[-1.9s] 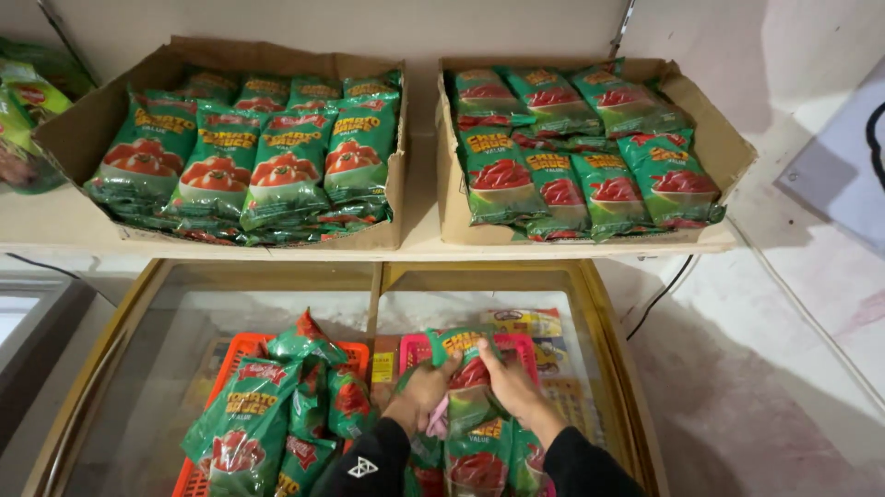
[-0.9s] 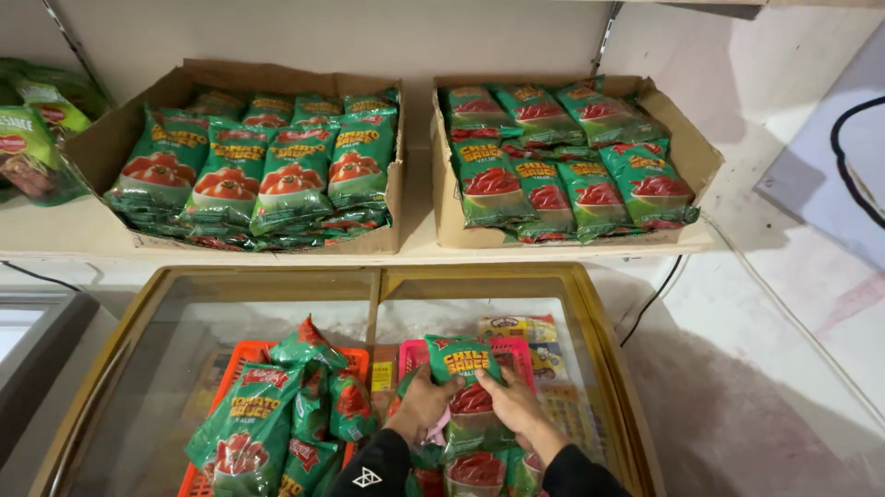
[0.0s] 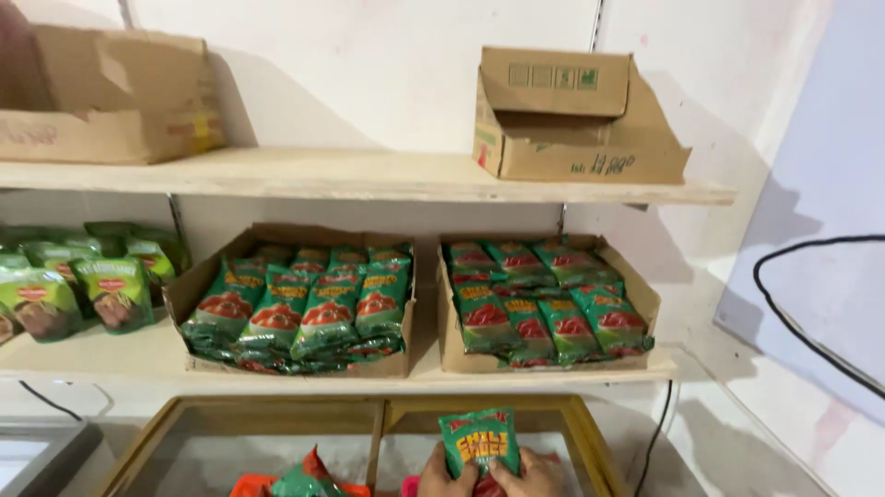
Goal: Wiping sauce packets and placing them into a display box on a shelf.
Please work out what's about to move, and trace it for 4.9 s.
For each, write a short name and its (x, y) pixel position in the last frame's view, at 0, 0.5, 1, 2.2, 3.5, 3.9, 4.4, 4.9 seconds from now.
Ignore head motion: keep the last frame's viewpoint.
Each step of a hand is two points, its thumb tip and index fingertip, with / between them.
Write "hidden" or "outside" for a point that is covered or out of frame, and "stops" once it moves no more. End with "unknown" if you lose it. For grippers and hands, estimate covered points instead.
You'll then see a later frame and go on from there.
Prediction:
green chili sauce packet: (483, 463) (523, 414) (562, 256) (607, 111) (593, 171) (579, 160) (569, 177) (565, 172)
pink wiping cloth: hidden hidden (485, 324) (562, 139) (549, 178) (524, 176) (511, 188) (500, 184)
left hand: (470, 466)/(460, 448) (499, 395)/(496, 368) (553, 228)/(533, 219) (593, 82)/(574, 88) (548, 175)/(546, 187) (588, 166)/(550, 187) (555, 198)/(530, 197) (547, 192)/(529, 192)
right hand: (495, 469)/(503, 461) (536, 390)/(538, 387) (576, 232)/(592, 225) (612, 83)/(625, 94) (610, 148)/(626, 152) (581, 175)/(587, 173) (569, 191)/(567, 169) (570, 188)/(575, 172)

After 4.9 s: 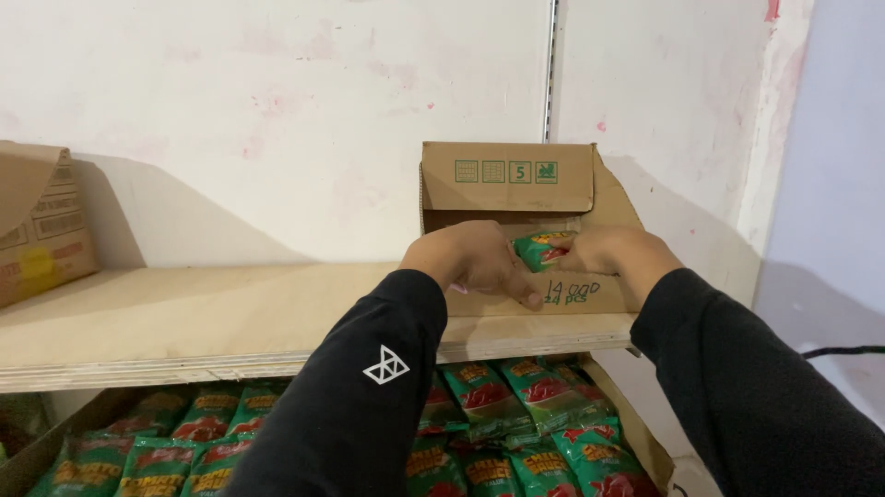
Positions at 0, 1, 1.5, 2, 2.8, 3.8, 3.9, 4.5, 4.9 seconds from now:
green chili sauce packet: (543, 251) (538, 247) (546, 245) (546, 251) (555, 250) (569, 264) stops
left hand: (525, 299)/(500, 296) (535, 297)/(497, 287) (536, 301)/(509, 284) (540, 306)/(515, 283) (557, 288)/(514, 276) (486, 294)/(478, 279) (485, 296)/(476, 283) (483, 292)/(470, 240) (491, 468)/(498, 446)
right hand: (552, 273)/(556, 248) (530, 254)/(551, 228) (552, 255)/(564, 245) (552, 260)/(559, 248) (558, 232)/(572, 240) (651, 301)/(646, 294) (649, 304)/(648, 296) (582, 313)/(607, 253) (511, 481)/(543, 397)

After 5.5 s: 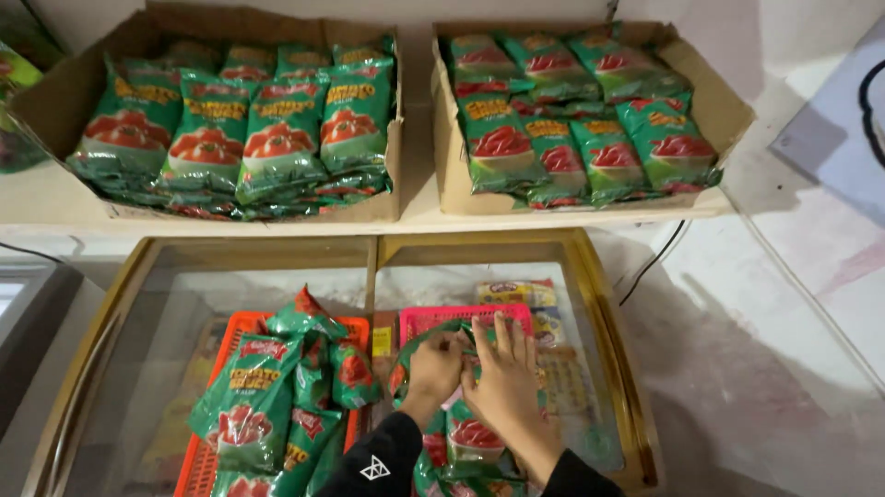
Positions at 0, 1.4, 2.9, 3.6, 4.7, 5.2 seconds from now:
green chili sauce packet: hidden (461, 346) (441, 339) (449, 355) (482, 300) (469, 348)
pink wiping cloth: hidden (494, 332) (468, 317) (468, 304) hidden (440, 380)
left hand: (457, 341)/(460, 346) (452, 333)/(444, 330) (407, 321)/(429, 325) (420, 328)/(431, 330) (488, 321)/(476, 290) (421, 287)/(412, 301)
right hand: (468, 368)/(477, 318) (491, 339)/(503, 325) (482, 341)/(490, 325) (483, 335)/(472, 322) (504, 303)/(488, 303) (494, 321)/(481, 326)

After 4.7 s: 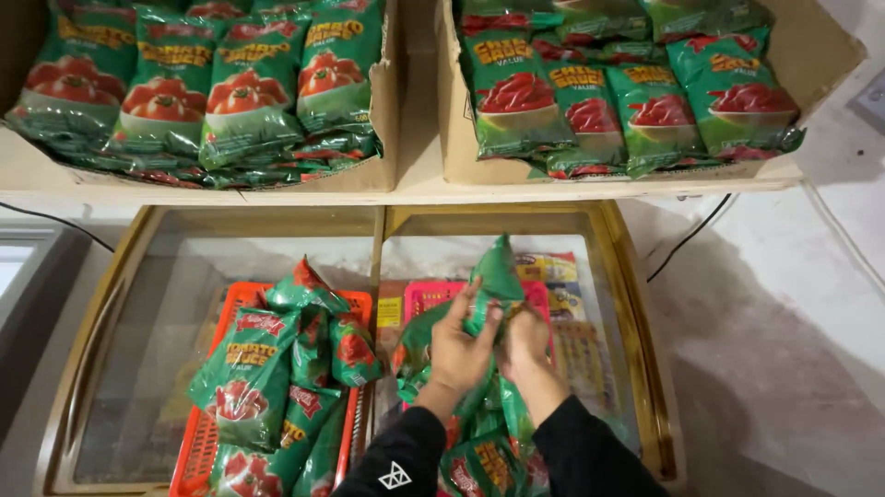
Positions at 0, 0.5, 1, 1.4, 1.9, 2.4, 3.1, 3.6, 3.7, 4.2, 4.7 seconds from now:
green chili sauce packet: (494, 290) (479, 342) (465, 324) (456, 309) (459, 279) (465, 290) (502, 296) (479, 325) (474, 331) (477, 370) (497, 386)
pink wiping cloth: hidden (445, 378) (517, 274) (476, 261) (446, 283) (471, 280) hidden hidden hidden hidden hidden
left hand: (500, 317)/(487, 282) (424, 275)/(415, 288) (424, 293)/(433, 324) (424, 278)/(430, 312) (401, 299)/(436, 304) (442, 297)/(462, 313) (517, 345)/(529, 301) (449, 299)/(461, 319) (449, 306)/(460, 324) (464, 334)/(458, 340) (486, 355)/(468, 341)
right hand: (519, 292)/(500, 290) (507, 312)/(492, 318) (489, 284)/(497, 262) (492, 287)/(480, 274) (435, 347)/(433, 320) (463, 307)/(486, 266) (487, 352)/(519, 260) (491, 374)/(498, 306) (498, 367)/(482, 310) (488, 347)/(475, 363) (512, 373)/(505, 372)

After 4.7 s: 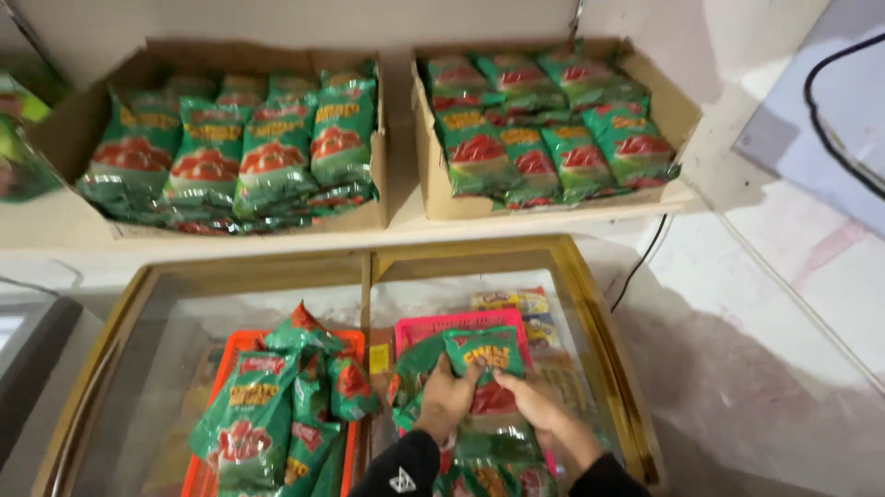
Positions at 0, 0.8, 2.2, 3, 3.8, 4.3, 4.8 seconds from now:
green chili sauce packet: (489, 392) (553, 279) outside outside outside outside outside
left hand: (478, 364)/(462, 358) (539, 242)/(516, 236) outside outside outside outside outside
right hand: (501, 376)/(496, 380) (574, 266)/(592, 233) outside outside outside outside outside

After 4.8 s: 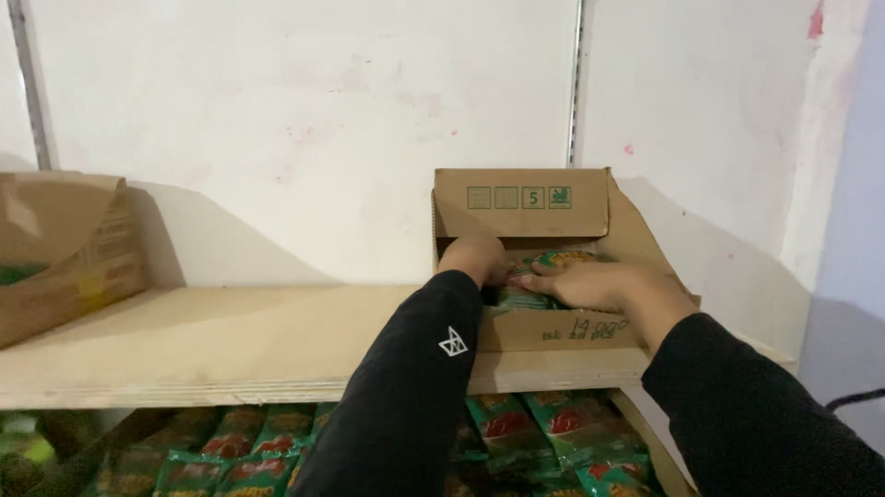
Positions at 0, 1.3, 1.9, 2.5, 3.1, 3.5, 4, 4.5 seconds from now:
pink wiping cloth: hidden (561, 253) (543, 285) (535, 275) outside outside outside outside
left hand: (476, 266)/(477, 275) (519, 267)/(492, 281) (516, 262)/(498, 271) (504, 324)/(481, 262) outside outside outside outside
right hand: (515, 278)/(536, 266) (569, 241)/(550, 245) (544, 318)/(519, 283) (536, 328)/(512, 270) outside outside outside outside

